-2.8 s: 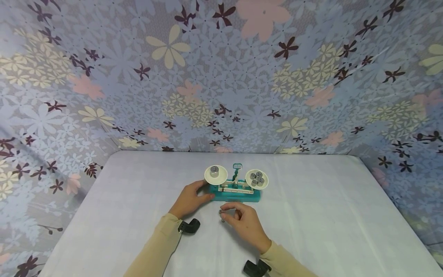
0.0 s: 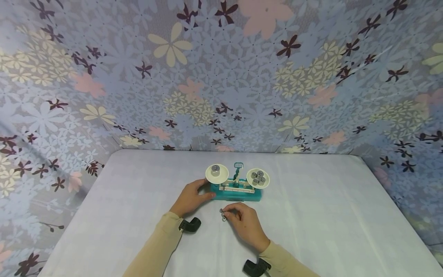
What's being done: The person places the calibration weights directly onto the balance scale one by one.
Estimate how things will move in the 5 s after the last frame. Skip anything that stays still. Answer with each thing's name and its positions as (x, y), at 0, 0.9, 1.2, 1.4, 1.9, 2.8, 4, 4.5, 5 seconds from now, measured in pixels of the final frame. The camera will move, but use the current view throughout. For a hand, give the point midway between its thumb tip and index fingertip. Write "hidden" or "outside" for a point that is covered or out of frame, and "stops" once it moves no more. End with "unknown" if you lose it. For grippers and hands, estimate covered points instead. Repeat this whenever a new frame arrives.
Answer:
small metal calibration weight: (223, 215) (223, 214) (224, 213) (224, 212) (224, 210) (221, 200) (215, 184) (213, 181) (213, 179)
right hand: (229, 211) (230, 209) (231, 208) (231, 207) (231, 205) (228, 197) (222, 182) (220, 178) (220, 176)

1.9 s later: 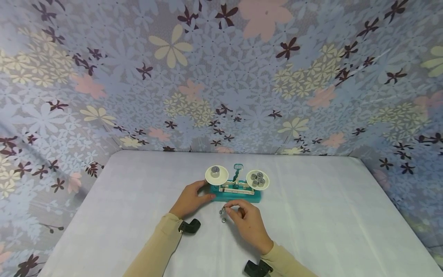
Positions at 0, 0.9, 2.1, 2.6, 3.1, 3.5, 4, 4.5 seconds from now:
small metal calibration weight: (224, 211) (221, 201) (214, 185) (213, 182) stops
right hand: (230, 206) (228, 198) (222, 183) (219, 179) stops

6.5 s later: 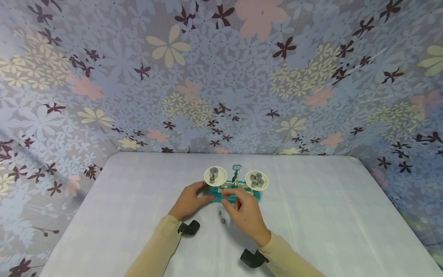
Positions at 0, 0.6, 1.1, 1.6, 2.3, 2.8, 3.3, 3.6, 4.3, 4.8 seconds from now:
right hand: (227, 196) (226, 213) (227, 216) (226, 219) (228, 218) (228, 219) (228, 218) (228, 217) stops

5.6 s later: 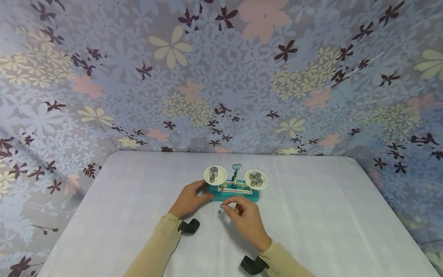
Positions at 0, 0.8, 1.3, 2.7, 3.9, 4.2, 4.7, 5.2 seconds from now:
small metal calibration weight: (222, 207) (219, 195) (217, 190) (216, 181) stops
right hand: (229, 204) (225, 193) (224, 188) (222, 179) (222, 179) (223, 179) (224, 187) (225, 198)

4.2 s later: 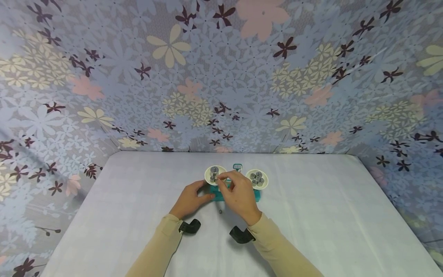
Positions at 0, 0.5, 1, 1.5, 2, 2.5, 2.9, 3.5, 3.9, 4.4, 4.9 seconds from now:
right hand: (223, 179) (225, 187) (226, 197) (226, 203) (225, 205) (224, 207) stops

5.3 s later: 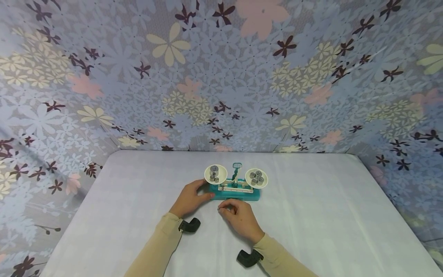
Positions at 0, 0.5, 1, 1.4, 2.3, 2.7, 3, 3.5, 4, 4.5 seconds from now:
tiny metal calibration weight: (219, 209) (219, 209) (218, 209) (218, 208) (220, 203) (223, 198) (223, 194) (222, 189) (222, 184) (221, 180)
right hand: (225, 208) (224, 207) (224, 206) (223, 205) (227, 200) (229, 196) (229, 193) (228, 188) (227, 182) (227, 178)

